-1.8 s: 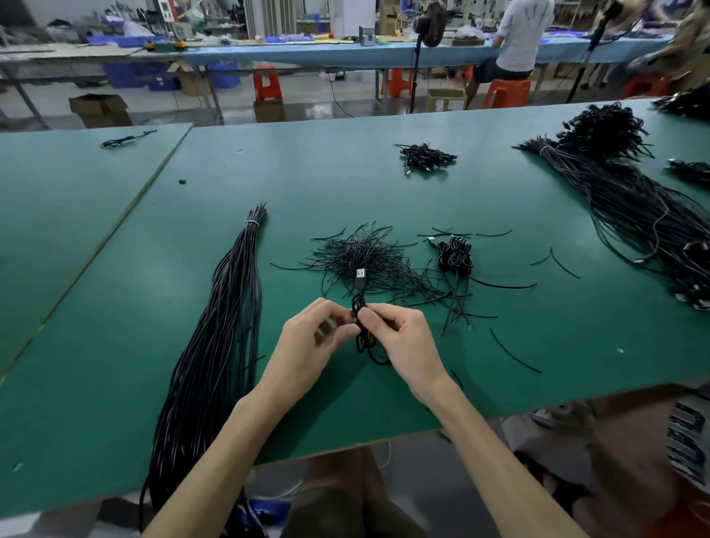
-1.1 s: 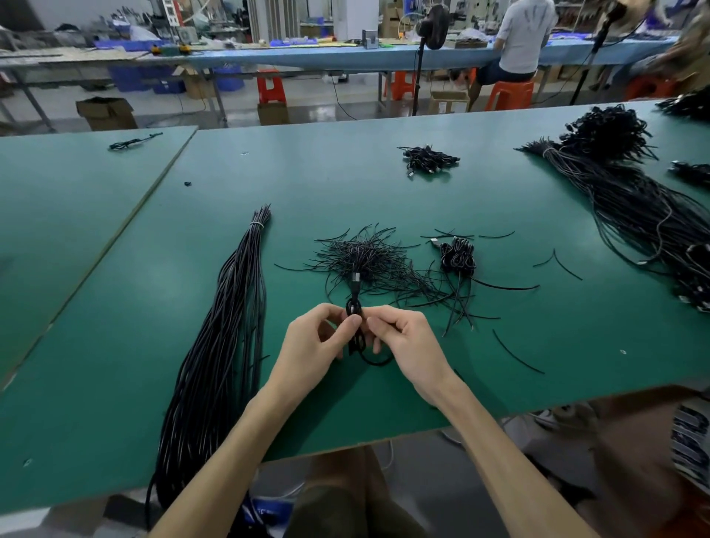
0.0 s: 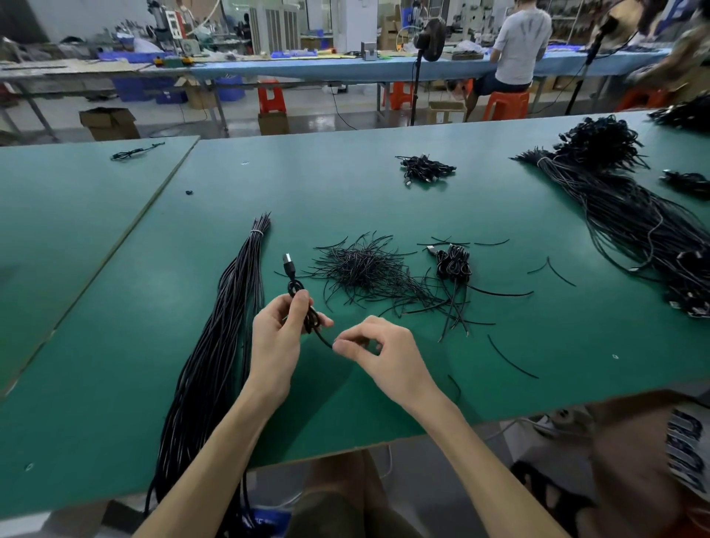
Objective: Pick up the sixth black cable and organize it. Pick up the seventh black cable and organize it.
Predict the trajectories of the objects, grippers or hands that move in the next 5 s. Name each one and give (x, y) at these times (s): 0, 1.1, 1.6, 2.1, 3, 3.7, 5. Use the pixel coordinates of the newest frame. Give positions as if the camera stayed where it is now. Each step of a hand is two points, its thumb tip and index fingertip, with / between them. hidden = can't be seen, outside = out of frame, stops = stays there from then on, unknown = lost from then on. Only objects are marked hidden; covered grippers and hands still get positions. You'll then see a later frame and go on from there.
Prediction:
black USB cable: (303, 306) (435, 252) (453, 263) (470, 262) stops
black USB cable: hidden hidden hidden hidden hidden (239, 297) (345, 348)
left hand: (305, 292)/(313, 310) (442, 233)/(431, 253) (427, 270)/(443, 257) (425, 267)/(442, 254) (243, 296)/(226, 292) (239, 289)/(234, 300) (328, 372)/(318, 390)
right hand: (334, 345)/(336, 343) (346, 357)/(352, 373) unknown

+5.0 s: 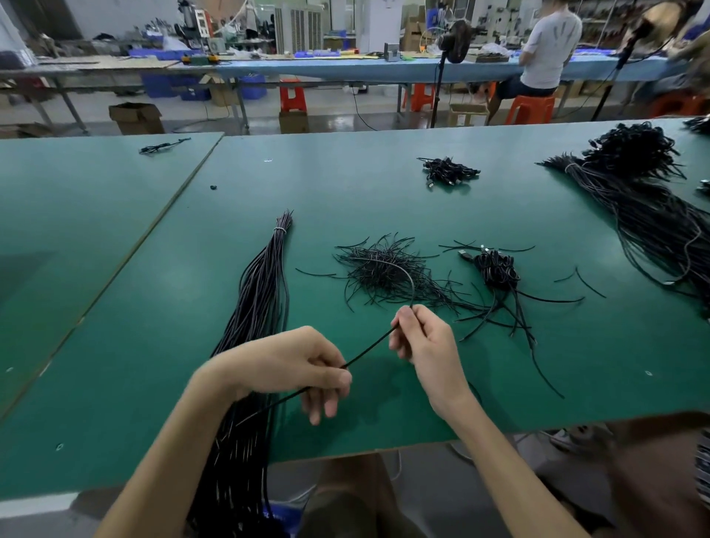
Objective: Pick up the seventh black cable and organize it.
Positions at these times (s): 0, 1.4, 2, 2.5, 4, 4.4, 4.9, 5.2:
black USB cable: (366, 351) (423, 311) (382, 339) (377, 342) (393, 314) (385, 315) (348, 297) (368, 318)
left hand: (349, 374)/(338, 392) (368, 342)/(380, 371) (306, 264)/(333, 273) (291, 256)/(317, 265) (379, 322)/(380, 319) (374, 311)/(379, 305) (319, 267)/(343, 277) (338, 277)/(349, 299)
right hand: (402, 310)/(394, 333) (423, 307)/(411, 320) (396, 323)/(395, 342) (380, 330)/(382, 350) (402, 311)/(382, 308) (397, 322)/(387, 326) (398, 312)/(371, 320) (411, 301)/(419, 327)

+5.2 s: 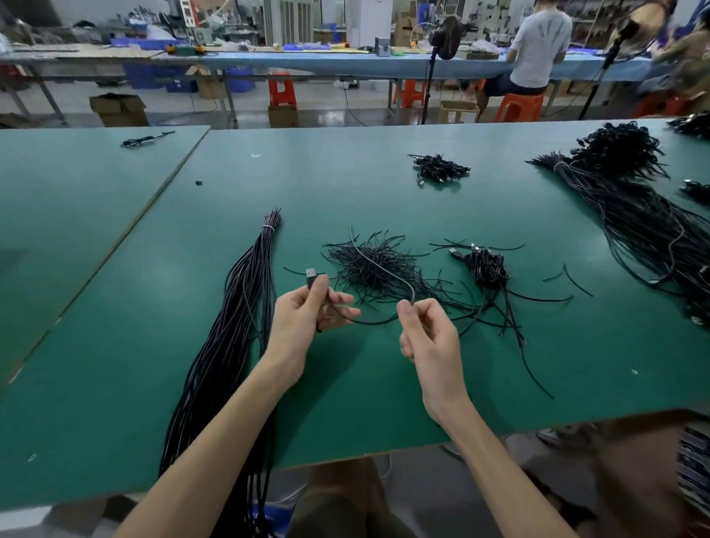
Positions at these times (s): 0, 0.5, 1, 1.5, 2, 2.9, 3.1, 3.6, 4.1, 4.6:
black USB cable: (357, 319) (347, 331) (346, 327) (348, 325) (345, 328) (340, 327) (338, 322) (367, 328) (358, 309) (347, 310)
left hand: (327, 277)/(338, 300) (332, 280)/(357, 303) (338, 278)/(373, 312) (335, 279)/(367, 283) (342, 285)/(364, 277) (327, 275)/(354, 269) (307, 265)/(349, 267) (368, 309)/(350, 345) (365, 329)/(366, 313) (362, 311)/(370, 312)
right hand: (402, 302)/(409, 328) (357, 334)/(365, 335) (359, 324)/(362, 352) (356, 329)/(365, 360) (345, 338)/(355, 371) (340, 343)/(348, 371) (344, 340)/(346, 359) (365, 336)/(358, 333) (377, 330)/(374, 313) (366, 327)/(357, 334)

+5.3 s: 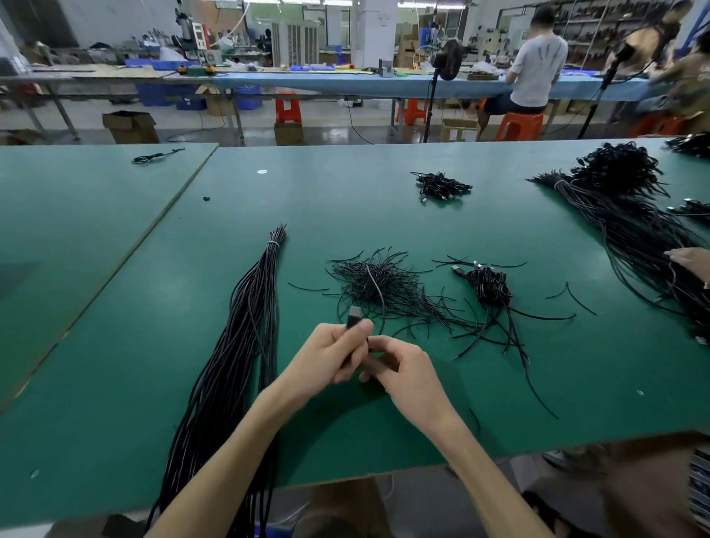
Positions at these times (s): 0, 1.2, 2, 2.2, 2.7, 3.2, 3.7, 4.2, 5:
black USB cable: (361, 341) (341, 325) (344, 333) (358, 337) stops
left hand: (369, 321)/(352, 363) (336, 299)/(361, 304) (328, 291)/(330, 325) (347, 301)/(344, 337) (360, 310)/(352, 346) (357, 310)/(349, 347) (357, 312)/(352, 350) (356, 312)/(358, 348) (356, 330)/(363, 329)
right hand: (365, 360)/(353, 345) (362, 350)/(350, 362) (361, 351)/(357, 341) (365, 350)/(365, 312) (381, 342)/(369, 322) (383, 337)/(375, 318) (338, 371)/(369, 311) (363, 356)/(368, 313) (382, 360)/(374, 316)

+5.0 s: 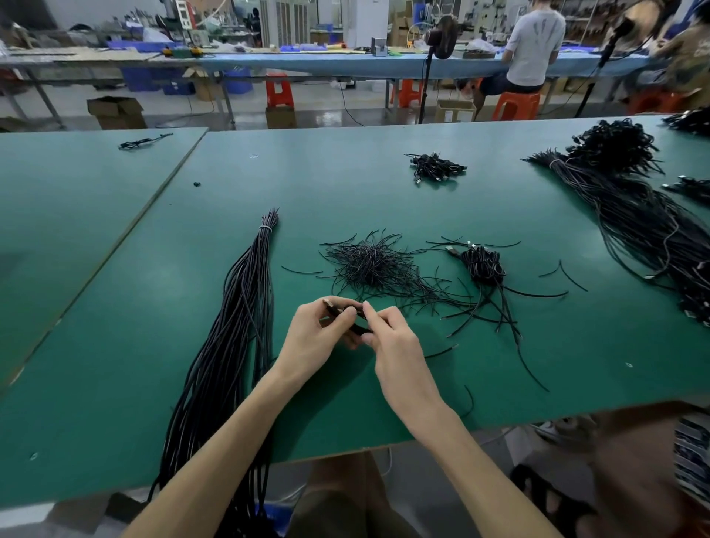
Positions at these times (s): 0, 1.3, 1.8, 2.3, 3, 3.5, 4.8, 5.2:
black USB cable: (356, 321) (358, 321) (355, 319) (356, 319) (380, 310) stops
black twist tie: hidden hidden hidden hidden hidden (329, 299) (380, 317) (383, 318)
left hand: (350, 311)/(358, 309) (355, 312)/(357, 312) (351, 311)/(352, 311) (352, 312)/(352, 313) (326, 291)/(321, 292) (327, 282)/(314, 285) (382, 310)/(356, 311) (386, 313)/(366, 320)
right hand: (376, 340)/(368, 297) (377, 338)/(360, 322) (357, 326)/(357, 323) (363, 324)/(364, 340) (392, 306)/(379, 329) (392, 307)/(377, 330) (391, 306)/(383, 334) (395, 305)/(392, 336)

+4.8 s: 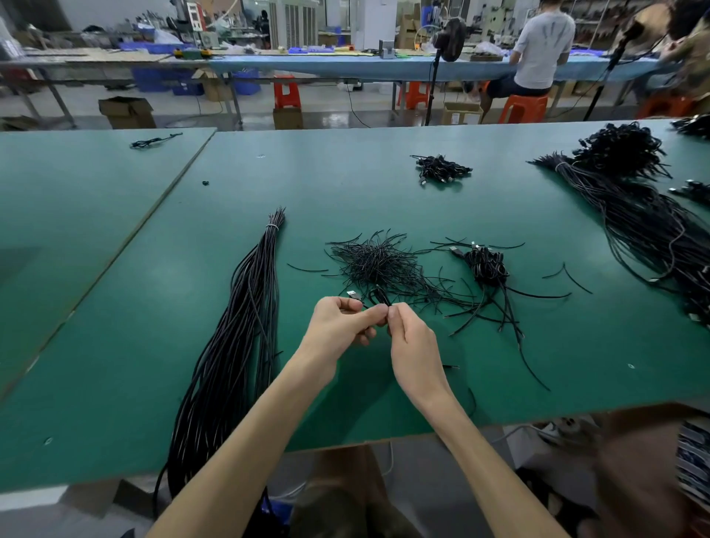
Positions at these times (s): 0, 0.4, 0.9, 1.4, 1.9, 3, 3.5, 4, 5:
black USB cable: (384, 307) (388, 306) (378, 311) (383, 310) (391, 314) (379, 313) (379, 315) (370, 313) (372, 310)
black twist tie: (383, 315) (387, 316) (375, 322) (380, 323) (390, 327) (383, 324) (384, 330) (372, 323) (372, 318)
left hand: (386, 308)/(359, 309) (389, 311)/(369, 318) (369, 325)/(381, 311) (379, 320)/(385, 299) (394, 329)/(390, 283) (385, 319)/(382, 309) (383, 329)/(385, 317) (370, 321)/(366, 328) (367, 313)/(365, 323)
right hand: (394, 305)/(386, 331) (398, 303)/(394, 333) (384, 307)/(381, 336) (392, 304)/(373, 333) (395, 307)/(395, 337) (394, 303)/(377, 333) (393, 303)/(372, 334) (382, 306)/(367, 343) (378, 309)/(368, 332)

